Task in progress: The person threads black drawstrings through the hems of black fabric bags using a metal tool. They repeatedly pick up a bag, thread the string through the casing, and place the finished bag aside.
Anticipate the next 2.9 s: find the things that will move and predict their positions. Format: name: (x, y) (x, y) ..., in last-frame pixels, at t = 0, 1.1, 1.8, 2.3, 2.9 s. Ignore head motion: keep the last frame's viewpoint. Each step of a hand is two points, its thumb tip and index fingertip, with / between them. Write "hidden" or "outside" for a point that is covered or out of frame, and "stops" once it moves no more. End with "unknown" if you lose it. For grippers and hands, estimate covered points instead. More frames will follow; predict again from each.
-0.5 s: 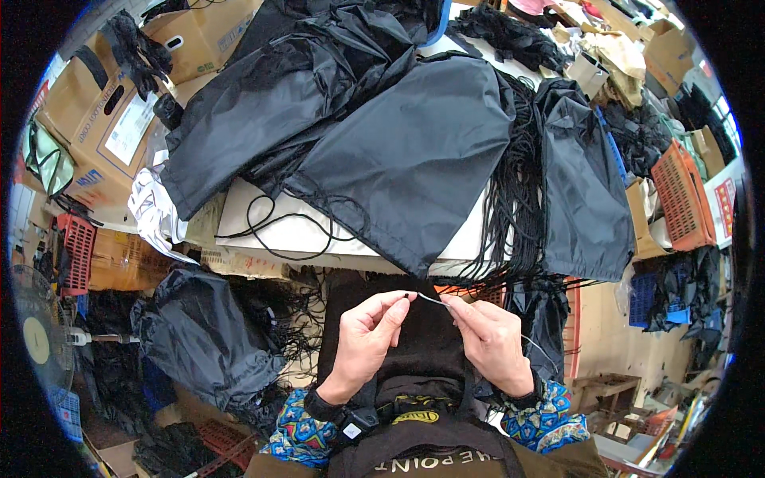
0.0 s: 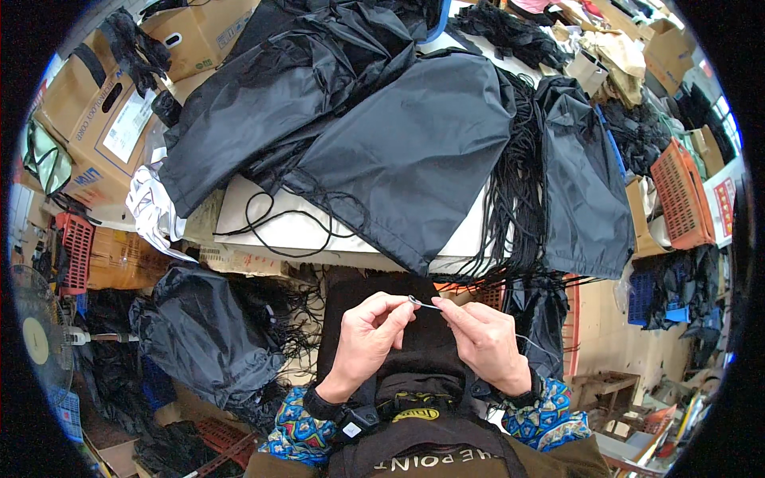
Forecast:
thin metal threading tool: (480, 320) (478, 368) (455, 262) (511, 324) (505, 330)
black fabric drawstring bag: (409, 159) (409, 159) (427, 162) (424, 163) (415, 164)
left hand: (409, 308)/(417, 303) (455, 309)/(450, 307) (417, 260)/(420, 268) (424, 257)/(426, 265) (422, 259)/(424, 271)
right hand: (451, 320)/(439, 299) (425, 419)/(405, 416) (445, 277)/(449, 252) (471, 311)/(462, 284) (453, 302)/(446, 273)

